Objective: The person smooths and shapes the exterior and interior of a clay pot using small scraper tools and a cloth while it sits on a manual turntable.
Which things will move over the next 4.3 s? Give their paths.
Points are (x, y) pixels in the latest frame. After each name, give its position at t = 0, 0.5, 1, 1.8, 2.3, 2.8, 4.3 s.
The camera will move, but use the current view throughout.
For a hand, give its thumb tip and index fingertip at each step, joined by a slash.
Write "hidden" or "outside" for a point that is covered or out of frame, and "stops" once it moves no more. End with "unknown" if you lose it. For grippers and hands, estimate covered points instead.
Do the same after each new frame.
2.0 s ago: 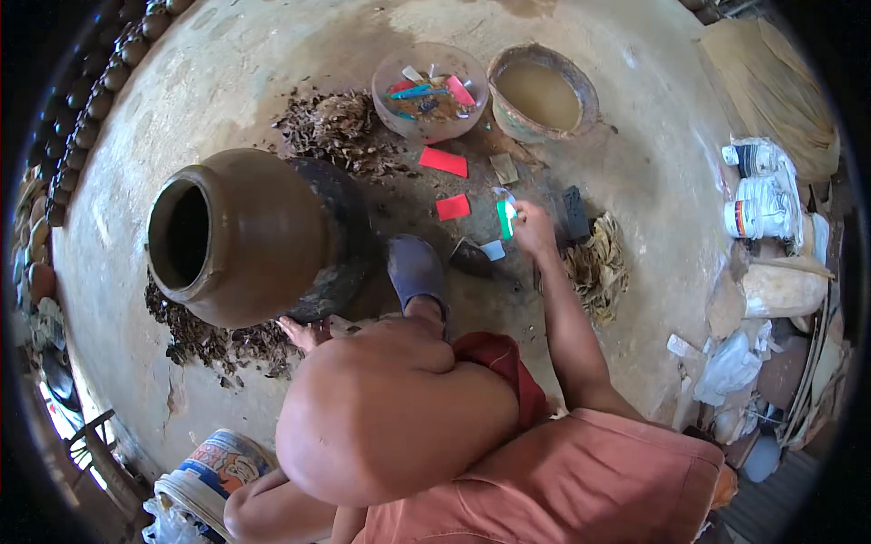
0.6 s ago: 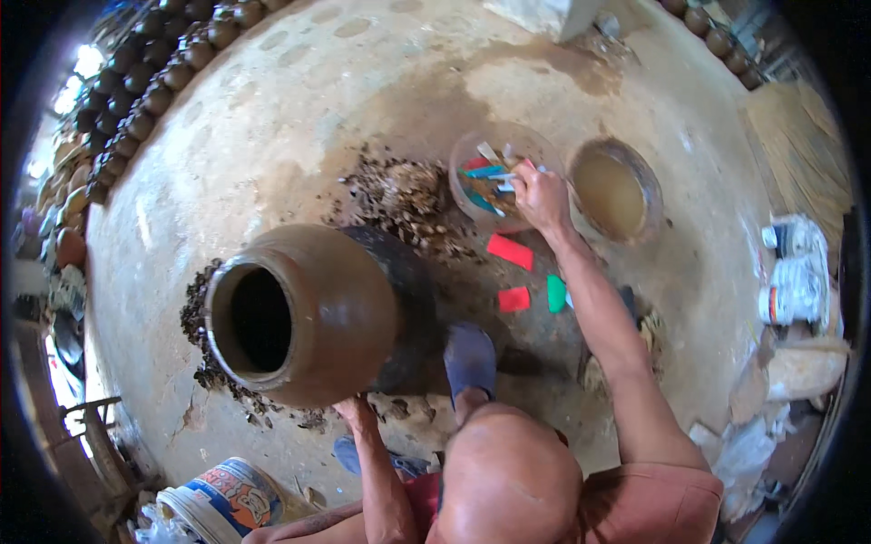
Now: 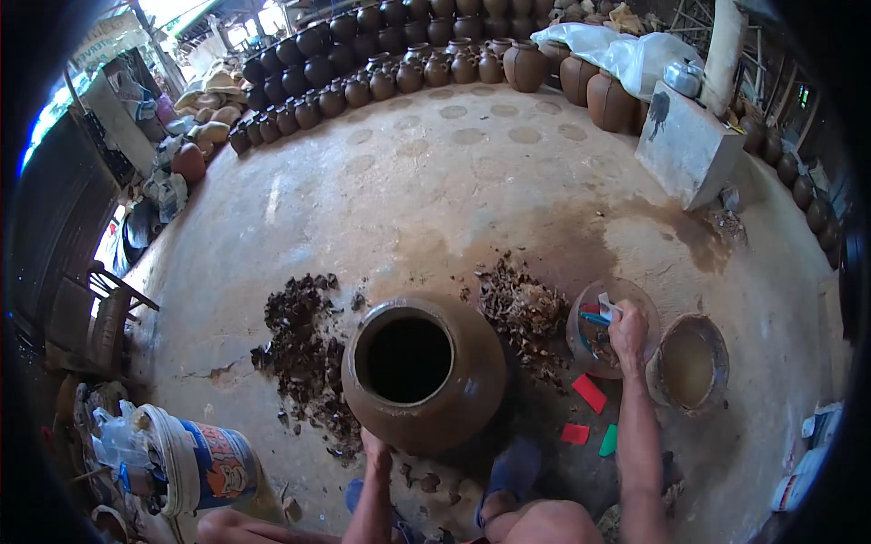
large brown clay pot: (423, 373) (427, 373) (434, 365) (434, 362) (438, 357) (412, 361) (446, 357)
white plastic scraper: (608, 307) (457, 312) (479, 334) (478, 349) (475, 362) (459, 367) (468, 371)
left hand: (372, 412)/(378, 406) (357, 360)/(357, 357) (389, 419)/(395, 417) (446, 445)/(461, 452) (414, 432)/(429, 433) (383, 423)/(402, 421) (444, 443)/(465, 458)
right hand: (615, 309)/(616, 310) (490, 318)/(470, 300) (501, 342)/(479, 324) (493, 355)/(475, 337) (489, 367)/(468, 351) (476, 382)/(464, 368) (479, 373)/(467, 361)

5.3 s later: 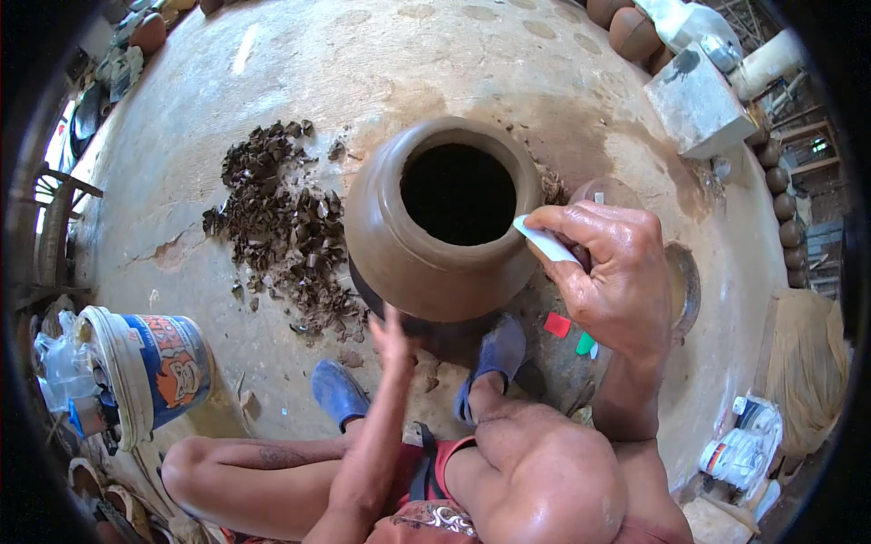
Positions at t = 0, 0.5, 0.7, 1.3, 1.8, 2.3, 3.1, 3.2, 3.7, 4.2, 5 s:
large brown clay pot: (444, 220) (424, 219) (419, 221) (417, 217) (411, 214) (398, 210) (398, 210) (397, 211) (423, 218) (414, 216) (423, 216)
black round turntable: (433, 288) (425, 296) (412, 284) (423, 284) (426, 289) (416, 288) (419, 291) (417, 291) (424, 283) stops
white plastic scraper: (543, 239) (519, 253) (504, 271) (548, 197) (536, 228) (521, 240) (515, 247) (509, 245) (521, 250) (504, 265) (500, 261)
left hand: (387, 301)/(397, 311) (364, 299)/(376, 305) (420, 323)/(431, 337) (394, 312)/(399, 321) (365, 293)/(379, 299) (359, 297)/(369, 299) (355, 291)/(369, 292) (371, 303)/(388, 307) (403, 317)/(408, 328) (422, 320)/(431, 328) (413, 318)/(426, 329)
right hand: (548, 241)/(540, 222) (529, 258)/(523, 232) (532, 267)/(527, 242) (558, 202)/(557, 182) (543, 234)/(541, 215) (527, 247)/(533, 222) (526, 256)/(533, 230) (522, 254)/(530, 229) (515, 259)/(529, 230) (516, 273)/(529, 243) (517, 269)/(521, 235)

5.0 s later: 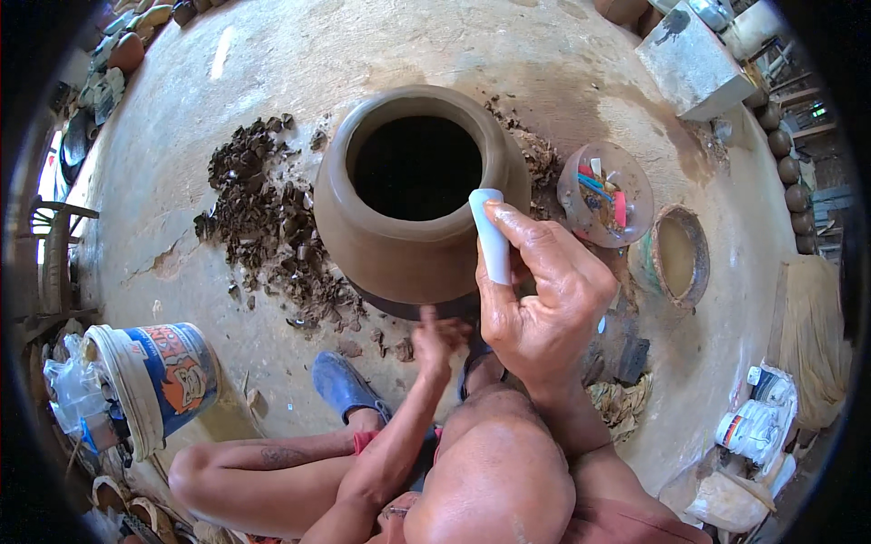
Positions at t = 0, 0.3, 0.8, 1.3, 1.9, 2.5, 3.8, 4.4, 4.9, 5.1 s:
large brown clay pot: (421, 196) (413, 194) (393, 200) (370, 209) (353, 209) (365, 209) (333, 196) (334, 199) (397, 203) (406, 210)
black round turntable: (422, 265) (423, 265) (431, 263) (438, 261) (437, 254) (448, 254) (411, 236) (415, 241) (427, 259) (420, 267)
white plastic scraper: (490, 235) (483, 243) (473, 252) (585, 159) (547, 147) (580, 191) (584, 304) stops
left hand: (416, 300)/(432, 310) (388, 288)/(386, 290) (371, 255)/(365, 250) (370, 287)/(361, 281) (352, 290)/(348, 287) (359, 289)/(350, 283) (334, 257)/(328, 250) (337, 267)/(333, 261) (352, 271)/(349, 263) (351, 267)/(352, 258)
right hand: (503, 242)/(502, 204) (496, 250)/(494, 212) (495, 256)/(493, 220) (596, 173)/(589, 161) (547, 155)/(552, 159) (581, 206)/(578, 199) (614, 299)/(626, 295) (633, 303)/(638, 302) (655, 263)/(658, 251) (658, 262)/(658, 260)

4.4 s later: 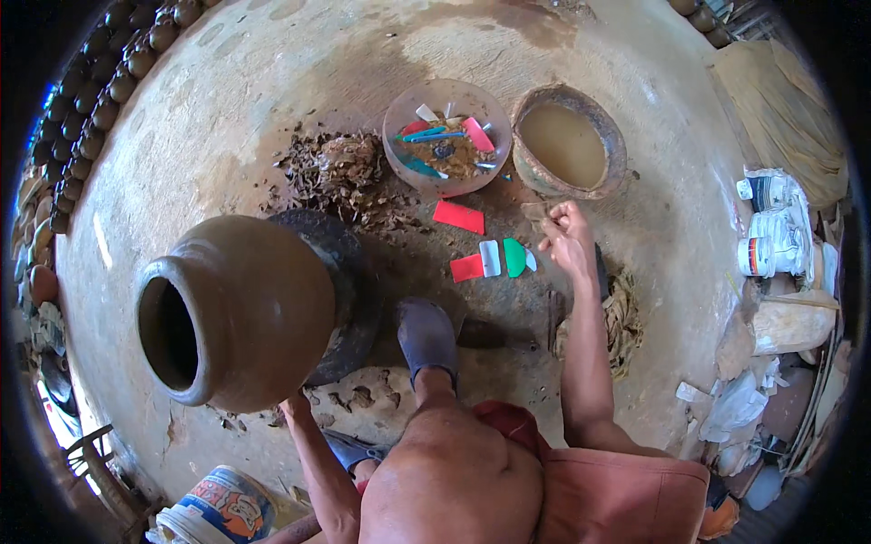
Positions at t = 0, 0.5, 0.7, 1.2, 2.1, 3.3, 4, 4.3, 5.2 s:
large brown clay pot: (237, 313) (281, 280) (292, 280) (286, 262) (291, 268) (286, 264) (312, 231) (310, 234) (309, 241)
black round turntable: (321, 296) (335, 308) (336, 318) (332, 298) (335, 303) (341, 303) (331, 290) (327, 295) (322, 299)
small tan cloth: (536, 216) hidden hidden hidden hidden (504, 84) (171, 244) (183, 265) (193, 258)
left hand: (275, 364)/(272, 359) (286, 360)/(282, 353) (285, 356)/(283, 346) (286, 346)/(282, 334) (286, 355)/(288, 347) (284, 359)/(286, 350) (256, 310)/(259, 312) (259, 316)/(270, 323) (356, 343)/(379, 341)
right hand: (546, 221)/(553, 215) (563, 154)/(559, 139) (568, 149)/(567, 146) (576, 134)/(575, 130) (582, 108)/(591, 119) (497, 61)/(490, 73) (166, 227)/(144, 237) (181, 255)/(161, 266) (181, 271)/(189, 257)

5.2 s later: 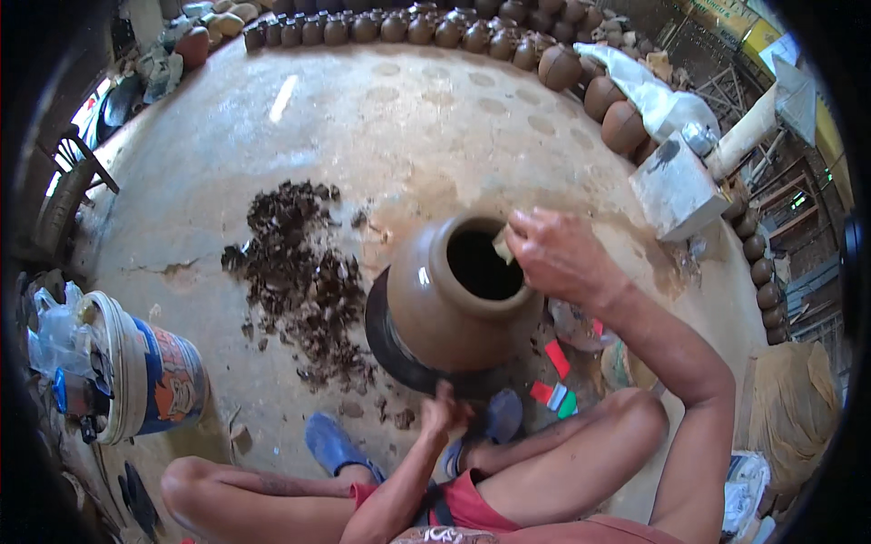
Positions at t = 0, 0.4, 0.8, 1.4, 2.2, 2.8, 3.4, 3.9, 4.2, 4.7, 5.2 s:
large brown clay pot: (464, 292) (457, 295) (458, 289) (462, 296) (430, 296) (451, 313) (447, 320) (446, 325) (458, 321) (451, 326) (452, 326)
black round turntable: (433, 333) (428, 332) (427, 339) (426, 330) (400, 335) (417, 343) (413, 344) (411, 345) (421, 341) (413, 349) (411, 346)
small tan cloth: (505, 245) (505, 251) (496, 239) (505, 242) (492, 241) (519, 255) (515, 262) (522, 276) (501, 245) (503, 247) (512, 256)
left hand: (434, 381)/(437, 393) (413, 368)/(418, 387) (361, 340)/(348, 347) (439, 382)/(438, 396) (370, 369)/(374, 373) (434, 390)/(441, 400) (391, 374)/(394, 375) (405, 386)/(414, 388) (399, 378)/(398, 385) (428, 399)/(430, 399) (440, 408)/(442, 407)
right hand: (511, 245)/(517, 246) (518, 259)/(525, 259) (520, 247)/(505, 227) (526, 248)/(519, 239) (520, 252)/(511, 236) (540, 266)/(538, 256) (545, 276)/(536, 256) (547, 286)/(544, 272) (526, 252)/(510, 230) (525, 259)/(513, 234) (536, 270)/(525, 246)

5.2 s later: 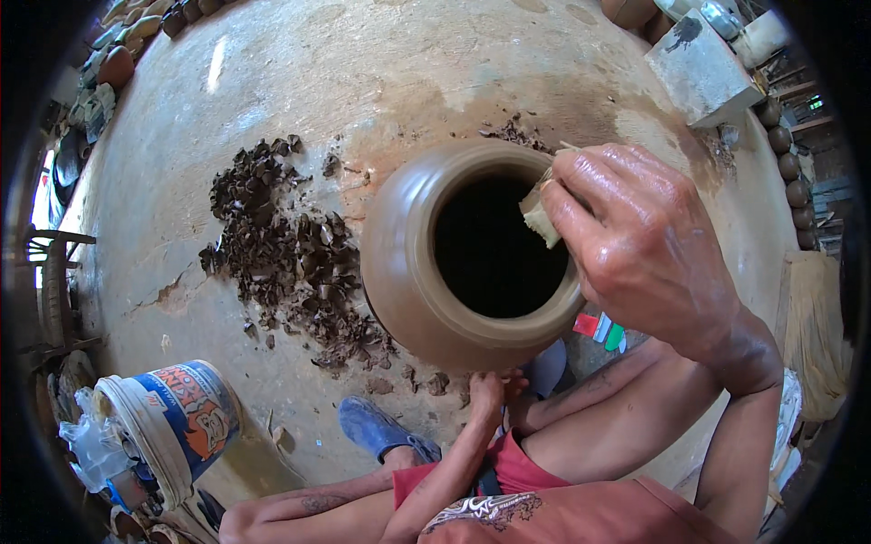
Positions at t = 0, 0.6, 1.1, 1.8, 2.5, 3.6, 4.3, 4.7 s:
large brown clay pot: (474, 254) (461, 255) (465, 257) (480, 246) (491, 240) (472, 237) (458, 235) (430, 246)
black round turntable: (430, 292) (426, 289) (427, 289) (441, 282) (448, 284) (434, 276) (445, 300) (428, 303)
small tan cloth: (542, 212) (532, 233) (523, 205) (555, 223) (518, 206) (541, 237) (575, 195) (578, 239)
left hand: (477, 356)/(480, 352) (413, 337)/(417, 332) (405, 332)/(394, 326) (493, 353)/(499, 352) (379, 322)/(387, 321) (464, 337)/(484, 349) (373, 319)/(389, 318) (435, 344)/(447, 344)
right hand: (585, 233)/(562, 194) (585, 244)/(567, 214) (578, 227)/(549, 185) (584, 250)/(592, 237) (559, 214)/(529, 181) (574, 260)/(585, 256) (601, 220)/(588, 185) (594, 267)/(598, 228)

